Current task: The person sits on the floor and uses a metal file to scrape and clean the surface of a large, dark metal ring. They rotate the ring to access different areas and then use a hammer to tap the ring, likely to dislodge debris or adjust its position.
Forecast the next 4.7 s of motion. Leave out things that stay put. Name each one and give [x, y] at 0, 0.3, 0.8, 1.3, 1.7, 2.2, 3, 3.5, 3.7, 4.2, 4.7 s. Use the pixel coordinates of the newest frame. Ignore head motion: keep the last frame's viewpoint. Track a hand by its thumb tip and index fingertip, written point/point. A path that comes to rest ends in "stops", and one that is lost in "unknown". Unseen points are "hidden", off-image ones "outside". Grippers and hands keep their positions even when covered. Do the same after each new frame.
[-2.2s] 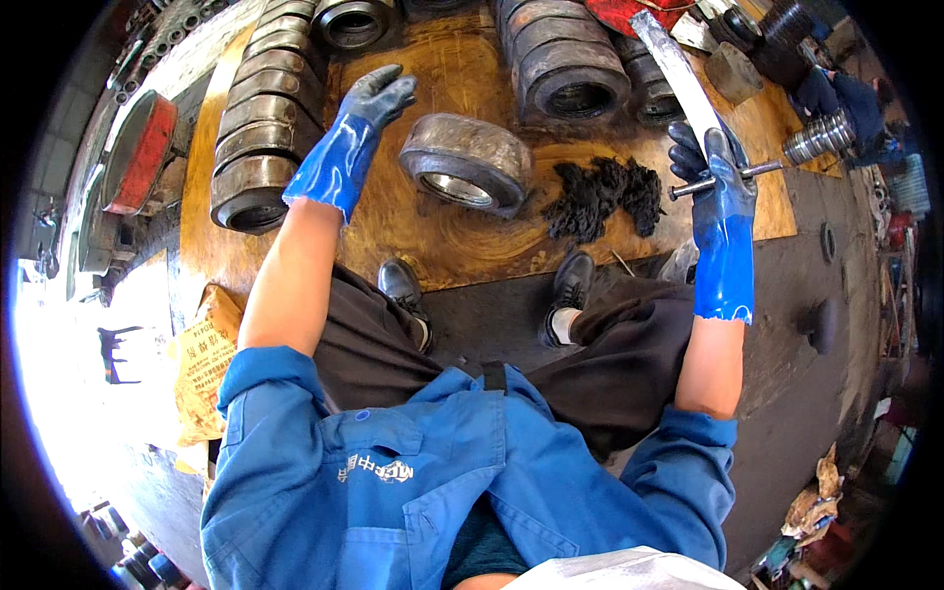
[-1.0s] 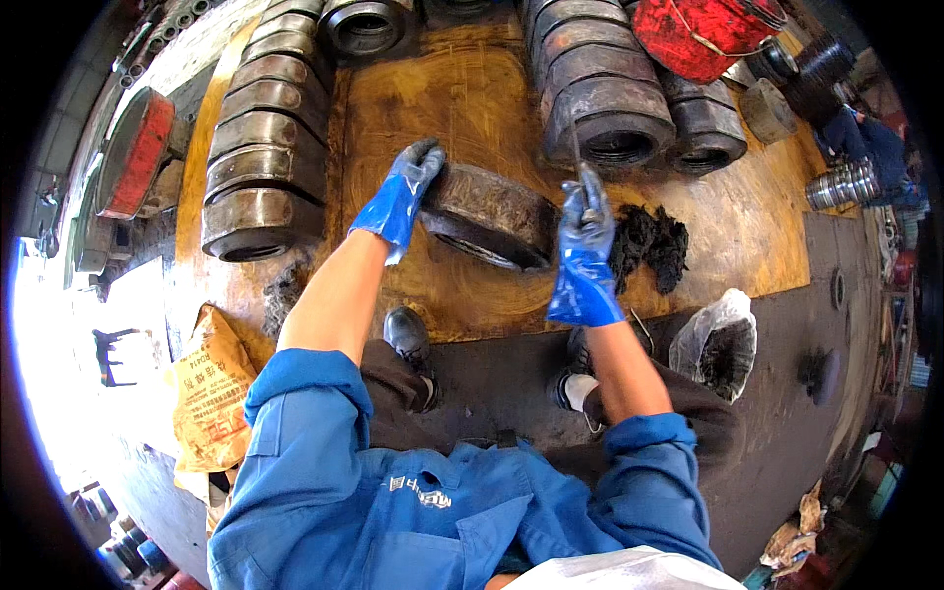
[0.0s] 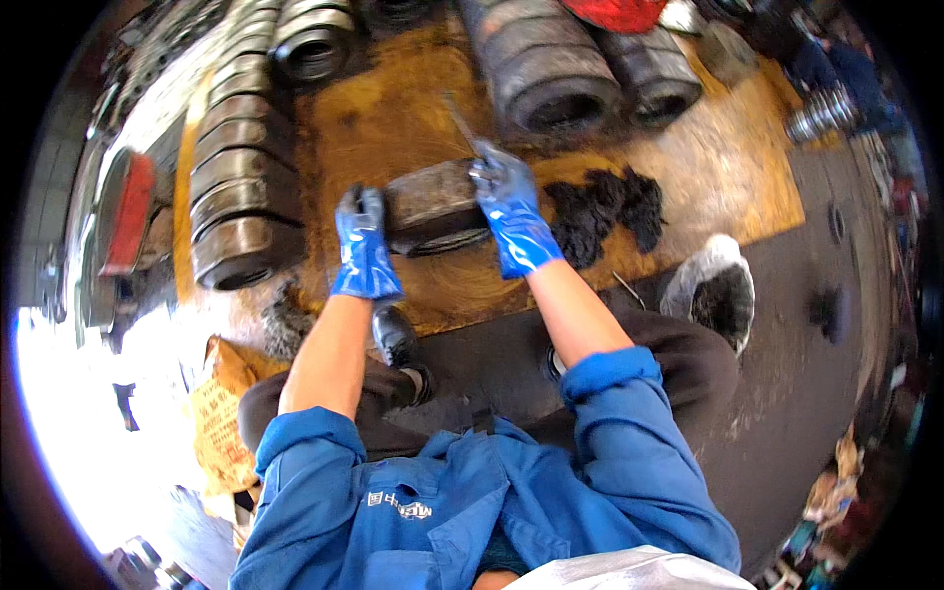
large dark metal ring: [435, 206] [428, 221] [417, 251] [444, 249] [456, 210] [445, 194] stops
flat metal file with T-handle: [468, 133] [476, 155] [402, 231] [655, 57] [777, 318] [720, 383] [698, 408] [714, 350] [695, 361] [774, 379] [409, 168]
left hand: [383, 186]/[373, 181] [473, 233]/[434, 195] [470, 340]/[418, 269] [423, 286]/[374, 223] [405, 233]/[389, 209] [337, 234]/[340, 219] [334, 241]/[338, 222] [338, 237]/[342, 219] [333, 243]/[337, 225] [353, 235]/[356, 217] [402, 276]/[390, 226]
right hand: [491, 162]/[490, 142] [490, 204]/[499, 177] [446, 275]/[442, 245] [615, 165]/[613, 109] [688, 301]/[687, 262] [716, 412]/[708, 406] [702, 430]/[690, 419] [706, 380]/[713, 369] [684, 398]/[691, 385] [747, 396]/[754, 387] [451, 222]/[450, 200]

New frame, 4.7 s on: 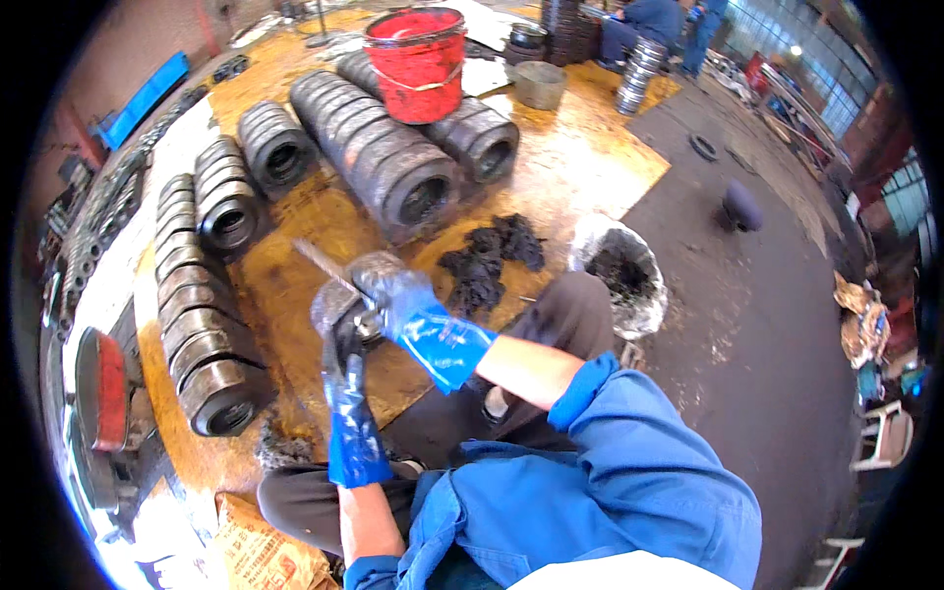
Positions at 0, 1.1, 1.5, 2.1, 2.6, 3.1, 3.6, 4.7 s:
large dark metal ring: [358, 298] [359, 317] stops
flat metal file with T-handle: [333, 271] [249, 357] [287, 366] [300, 358] [291, 360] [286, 355] [284, 357] [297, 358]
left hand: [356, 351]/[336, 325] [251, 356]/[264, 360] [280, 364]/[294, 376] [287, 363]/[298, 365] [278, 362]/[288, 370] [275, 354]/[283, 365] [273, 351]/[284, 366] [288, 355]/[296, 371]
right hand: [372, 297]/[366, 283] [338, 279]/[336, 263] [340, 281]/[334, 270] stops

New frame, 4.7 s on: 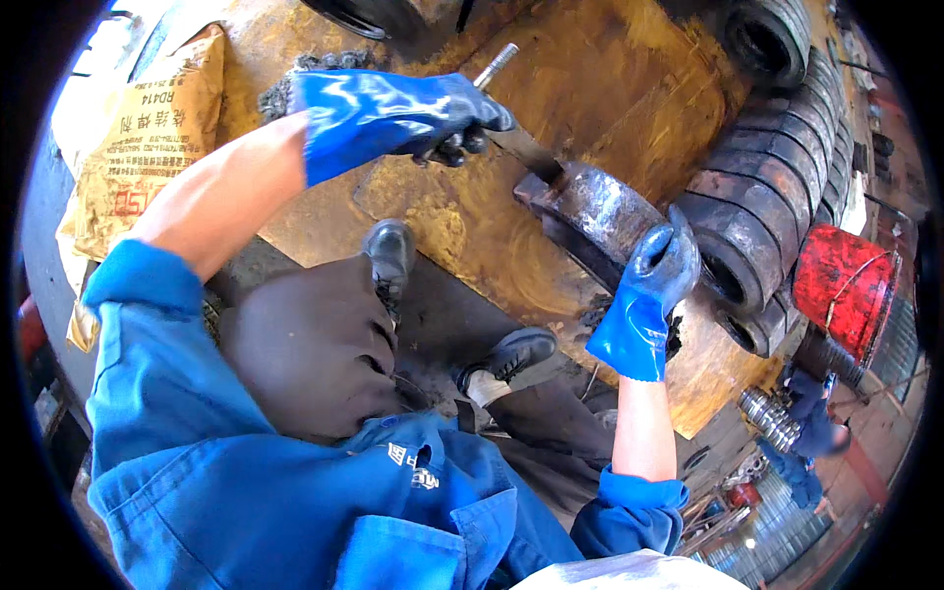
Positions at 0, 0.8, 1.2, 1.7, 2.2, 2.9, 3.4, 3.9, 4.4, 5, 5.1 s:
flat metal file with T-handle: [515, 142] [514, 137] [508, 145] [501, 146] [507, 149] [500, 153] [493, 154] [494, 168] [495, 154] [511, 140] [513, 143]
left hand: [514, 119]/[486, 144] [511, 114]/[495, 135] [507, 124]/[485, 144] [493, 125]/[485, 140] [503, 128]/[475, 148] [495, 129]/[479, 150] [483, 132]/[468, 150] [488, 151]/[478, 166] [490, 132]/[477, 149] [511, 121]/[500, 137] [514, 123]/[504, 138]

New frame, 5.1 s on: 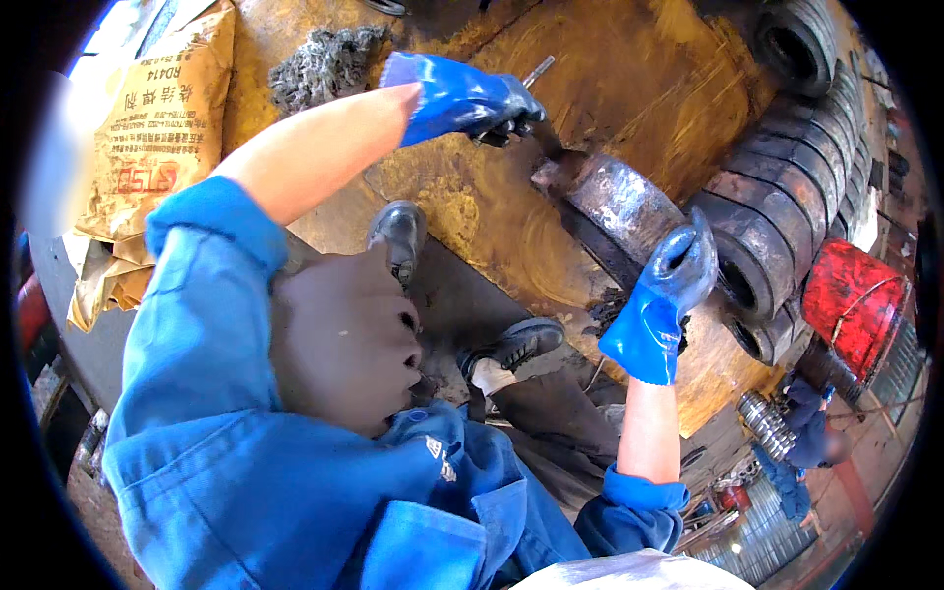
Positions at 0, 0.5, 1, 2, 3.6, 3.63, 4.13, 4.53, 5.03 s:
flat metal file with T-handle: [541, 131] [540, 133] [533, 132] [559, 134] [526, 144] [521, 142] [518, 154] [518, 144] [524, 138]
left hand: [544, 111]/[532, 125] [540, 113]/[534, 125] [532, 115]/[528, 128] [560, 111]/[543, 131] [520, 127]/[517, 141] [515, 123]/[512, 139] [515, 145]/[501, 159] [519, 126]/[503, 140] [526, 116]/[510, 127]

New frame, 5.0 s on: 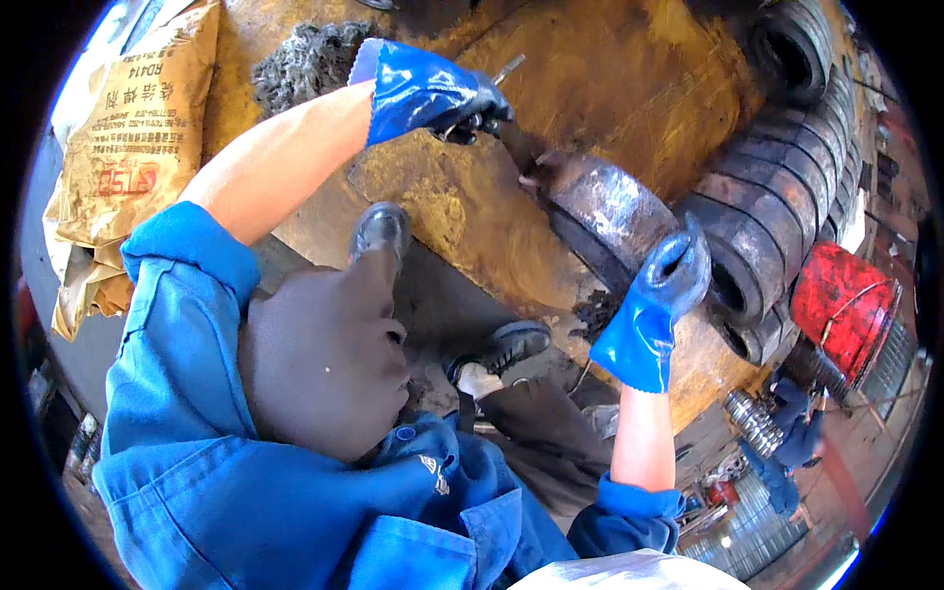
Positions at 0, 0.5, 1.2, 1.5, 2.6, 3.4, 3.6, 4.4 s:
large dark metal ring: [608, 215] [611, 217] [610, 215] [612, 220] [612, 216] [611, 220] [615, 223] [628, 242]
flat metal file with T-handle: [510, 136] [520, 134] [520, 134] [528, 138] [531, 135] [515, 155] [524, 172] [559, 208]
left hand: [513, 113]/[497, 124] [525, 106]/[510, 121] [515, 117]/[506, 132] [524, 118]/[508, 134] [526, 116]/[512, 136] [512, 146]/[485, 162] [512, 175]/[491, 176] [538, 234]/[506, 236]

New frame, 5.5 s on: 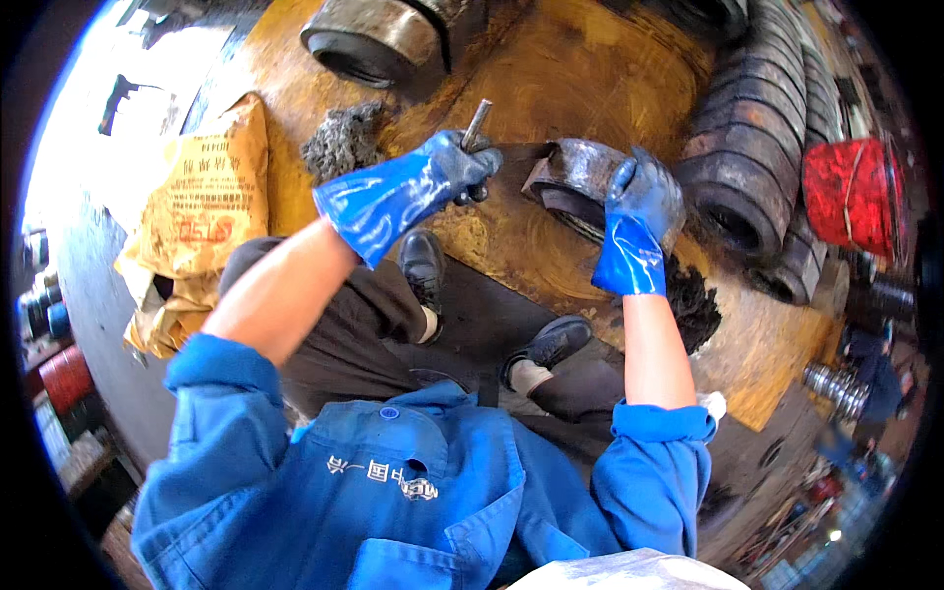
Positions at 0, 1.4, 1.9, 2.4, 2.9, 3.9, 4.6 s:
flat metal file with T-handle: [507, 152] [495, 173] [496, 195] [506, 203] [512, 174] [505, 175] [516, 174]
left hand: [502, 156]/[493, 171] [485, 183]/[489, 193] [476, 214]/[484, 222] [497, 226]/[497, 241] [504, 203]/[504, 216] [489, 201]/[492, 206] [501, 202]/[505, 194]

